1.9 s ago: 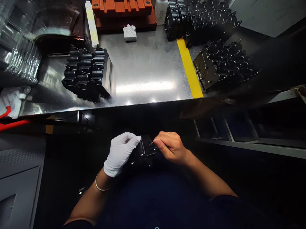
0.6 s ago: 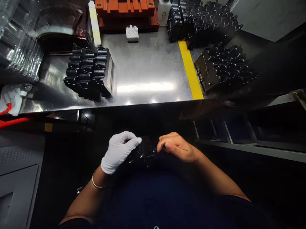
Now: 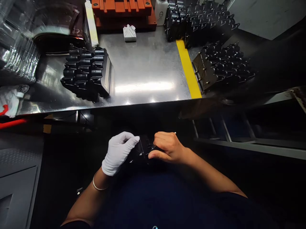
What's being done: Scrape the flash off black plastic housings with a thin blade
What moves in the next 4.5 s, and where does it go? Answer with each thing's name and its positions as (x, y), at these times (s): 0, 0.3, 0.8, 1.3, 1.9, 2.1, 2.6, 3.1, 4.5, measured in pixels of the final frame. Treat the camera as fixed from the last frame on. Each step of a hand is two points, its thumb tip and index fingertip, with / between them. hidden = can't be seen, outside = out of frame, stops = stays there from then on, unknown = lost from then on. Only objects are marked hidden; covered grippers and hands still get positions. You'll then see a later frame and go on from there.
black plastic housing: (142, 149) (142, 147) (142, 145) (142, 145) (136, 145) (136, 147) (137, 147) (138, 143) (122, 73)
thin scraping blade: (160, 142) (158, 142) (160, 140) (160, 141) (163, 131) (164, 131) (163, 133) (163, 136) (128, 69)
left hand: (138, 137)/(135, 143) (137, 134)/(135, 141) (137, 131)/(134, 141) (137, 131)/(135, 139) (137, 128)/(140, 131) (137, 128)/(140, 131) (137, 129)/(140, 133) (135, 128)/(135, 133) (119, 122)/(119, 116)
right hand: (148, 157)/(160, 152) (149, 153)/(156, 147) (148, 149)/(154, 145) (149, 151)/(159, 151) (156, 129)/(154, 132) (155, 130)/(156, 134) (154, 132)/(154, 137) (153, 137)/(154, 142) (119, 74)/(121, 67)

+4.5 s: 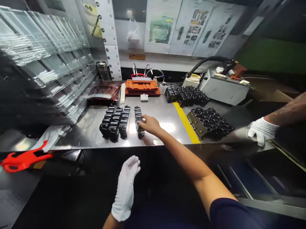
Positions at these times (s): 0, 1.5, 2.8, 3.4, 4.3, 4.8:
black plastic housing: (139, 122) (132, 119) stops
black plastic housing: (197, 124) (151, 162) (153, 162) (153, 161) (154, 161) (156, 190)
thin scraping blade: (144, 120) (174, 144) (177, 149) (176, 152) (177, 157) (176, 172)
left hand: (137, 162)/(135, 156) (152, 162)/(151, 156) (151, 162)/(151, 156) (151, 162)/(152, 156) (151, 162)/(152, 156) (147, 183)/(151, 177)
right hand: (138, 123)/(139, 118) (160, 141)/(162, 144) (163, 147)/(166, 151) (163, 150)/(165, 154) (164, 154)/(165, 158) (166, 169)/(165, 171)

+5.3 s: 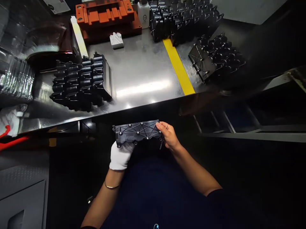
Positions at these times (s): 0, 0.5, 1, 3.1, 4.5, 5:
black plastic housing: (138, 132) (133, 130) (119, 130) (115, 132) (69, 141) (95, 134)
thin scraping blade: (164, 139) (161, 140) (152, 139) (156, 133) (141, 140) (144, 128)
left hand: (125, 135)/(130, 134) (143, 140)/(138, 129) (128, 131)/(123, 127) (122, 140)/(119, 135) (101, 133)/(79, 132) (115, 136)/(108, 128)
right hand: (156, 124)/(154, 126) (153, 124)/(150, 127) (142, 135)/(143, 138) (140, 139)/(139, 125) (137, 141)/(137, 139) (141, 130)/(140, 130)

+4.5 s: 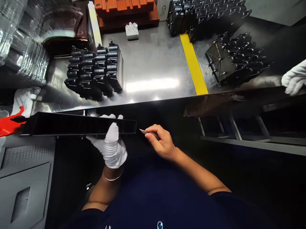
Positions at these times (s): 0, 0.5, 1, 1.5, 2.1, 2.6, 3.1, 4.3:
black plastic housing: (84, 125) (108, 122) (136, 127) (135, 146) (133, 159) (134, 157) (141, 146) (144, 135)
thin scraping blade: (150, 134) (154, 123) (160, 137) (170, 118) (175, 120) (174, 121) (168, 121) (176, 127)
left hand: (114, 121)/(93, 118) (127, 126)/(120, 118) (139, 126)/(135, 116) (135, 142)/(142, 130) (131, 153)/(147, 147) (132, 152)/(148, 148) (143, 147)/(147, 128) (145, 144)/(134, 127)
right hand: (147, 135)/(146, 132) (151, 124)/(150, 124) (151, 143)/(149, 143) (162, 117)/(160, 116) (165, 134)/(162, 132) (162, 132)/(159, 130) (158, 119)/(155, 122) (157, 141)/(168, 136)

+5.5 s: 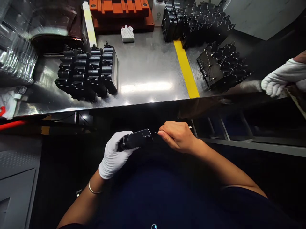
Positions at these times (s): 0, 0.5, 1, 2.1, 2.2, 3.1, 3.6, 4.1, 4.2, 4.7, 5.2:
black plastic housing: (136, 140) (142, 149) (141, 146) (143, 149) (144, 149) (129, 131) (133, 132) (134, 134) (133, 134) (132, 137) (132, 134)
thin scraping blade: (171, 130) (166, 133) (164, 137) (166, 139) (167, 138) (151, 123) (153, 126) (155, 130) (155, 130) (162, 144) (164, 137)
left hand: (135, 145)/(130, 135) (134, 152)/(138, 147) (136, 152)/(136, 137) (140, 147)/(143, 141) (142, 150)/(144, 140) (128, 130)/(132, 123) (132, 132)/(135, 126) (132, 133)/(136, 129) (133, 135)/(137, 131) (133, 146)/(137, 130) (133, 139)/(136, 127)
right hand: (160, 133)/(162, 137) (158, 138)/(163, 142) (156, 162)/(159, 144) (158, 163)/(169, 149) (156, 160)/(160, 147) (152, 125)/(145, 120) (151, 125)/(153, 127) (154, 132)/(155, 133) (152, 130)/(154, 132) (153, 171)/(161, 155) (149, 157)/(163, 149)

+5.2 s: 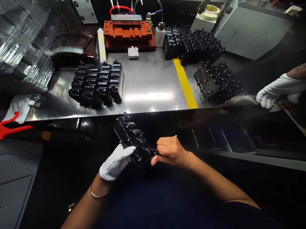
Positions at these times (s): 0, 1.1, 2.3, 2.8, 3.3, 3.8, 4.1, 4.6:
black plastic housing: (134, 141) (139, 132) (135, 142) (135, 140) (138, 146) (135, 140) (131, 138) (136, 139)
thin scraping blade: (164, 146) (173, 131) (165, 140) (163, 133) (168, 129) (166, 138) (155, 137) (156, 137)
right hand: (150, 165)/(164, 158) (157, 138)/(157, 125) (153, 158)/(158, 149) (150, 138)/(157, 140) (152, 136)/(159, 140) (162, 137)/(159, 147) (153, 131)/(147, 136) (155, 132)/(150, 136)

